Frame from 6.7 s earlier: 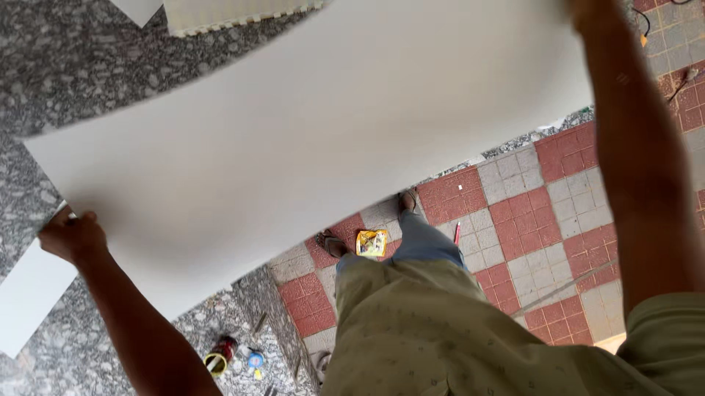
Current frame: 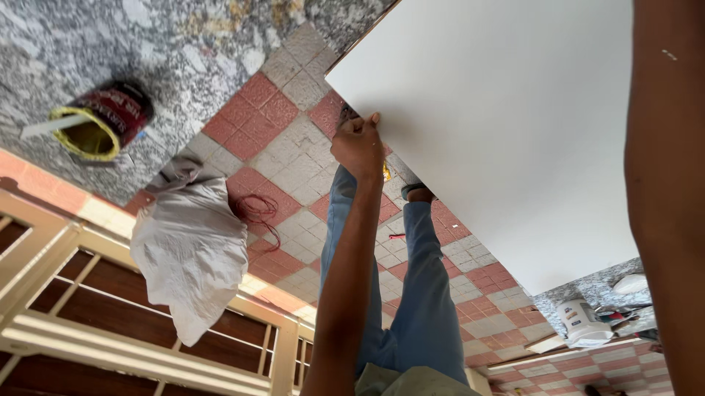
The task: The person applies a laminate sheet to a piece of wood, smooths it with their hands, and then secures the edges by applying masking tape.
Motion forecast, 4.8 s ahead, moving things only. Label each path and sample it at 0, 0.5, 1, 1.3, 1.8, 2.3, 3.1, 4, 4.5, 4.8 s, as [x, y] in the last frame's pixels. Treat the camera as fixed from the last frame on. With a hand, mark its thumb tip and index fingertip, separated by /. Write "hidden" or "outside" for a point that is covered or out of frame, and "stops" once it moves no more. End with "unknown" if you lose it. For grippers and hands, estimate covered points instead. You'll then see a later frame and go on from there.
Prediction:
white laminate sheet: [518, 116] [593, 150] [595, 173] [586, 197] [625, 264] [598, 261] [579, 253] [590, 252] [596, 255] [593, 241]
left hand: [375, 102]/[369, 112] [523, 13]/outside unknown

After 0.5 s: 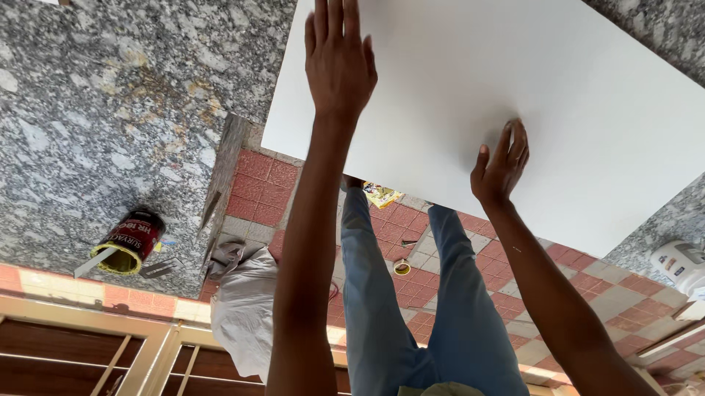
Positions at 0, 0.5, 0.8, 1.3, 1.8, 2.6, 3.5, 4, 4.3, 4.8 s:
white laminate sheet: [485, 110] [543, 117] [562, 140] [660, 188] [636, 196] [611, 195] [622, 189] [631, 190] [620, 177] [576, 147]
right hand: [480, 115]/[512, 84] [499, 138]/[526, 104] [509, 151]/[539, 126] [598, 251]/[582, 248] [596, 246]/[588, 247] [586, 246]/[573, 248] [575, 242]/[569, 243] [582, 245]/[576, 246] [588, 252]/[580, 255] [627, 180]/[660, 188]

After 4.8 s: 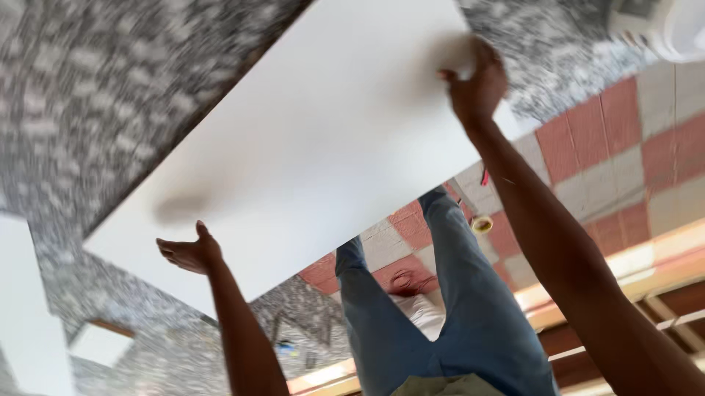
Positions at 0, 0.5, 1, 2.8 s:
white laminate sheet: [314, 148] [260, 188] [254, 197] [260, 228]
left hand: [195, 192]/[130, 222] [170, 247]/[135, 277] [153, 255]/[143, 280] [196, 260]/[157, 263]
right hand: [433, 56]/[473, 15] [446, 35]/outside [439, 47]/[475, 9] [389, 115]/[420, 62]

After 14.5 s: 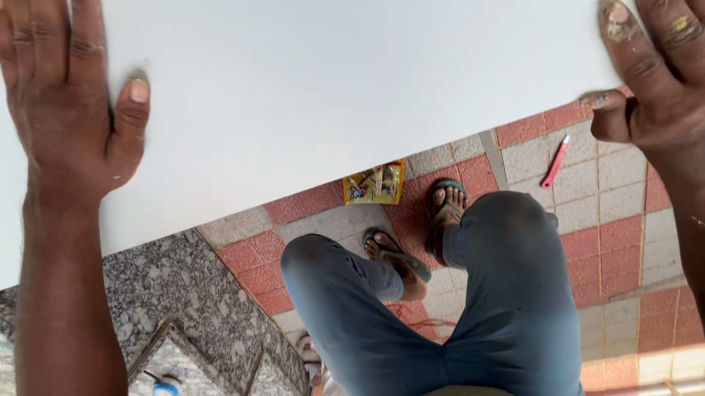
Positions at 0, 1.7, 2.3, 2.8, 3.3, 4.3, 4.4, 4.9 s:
roll of masking tape: hidden [551, 211] [601, 193] outside [691, 0] [563, 69] [622, 61] [624, 59]
left hand: [138, 91]/[87, 6] [54, 25]/outside [621, 194]/[615, 174] outside outside outside outside outside
right hand: [596, 88]/[604, 18] [542, 208]/[546, 213] [565, 213]/[555, 204] outside/[701, 41] outside [601, 11]/[568, 39] [621, 43]/[589, 64] [632, 54]/[584, 85]

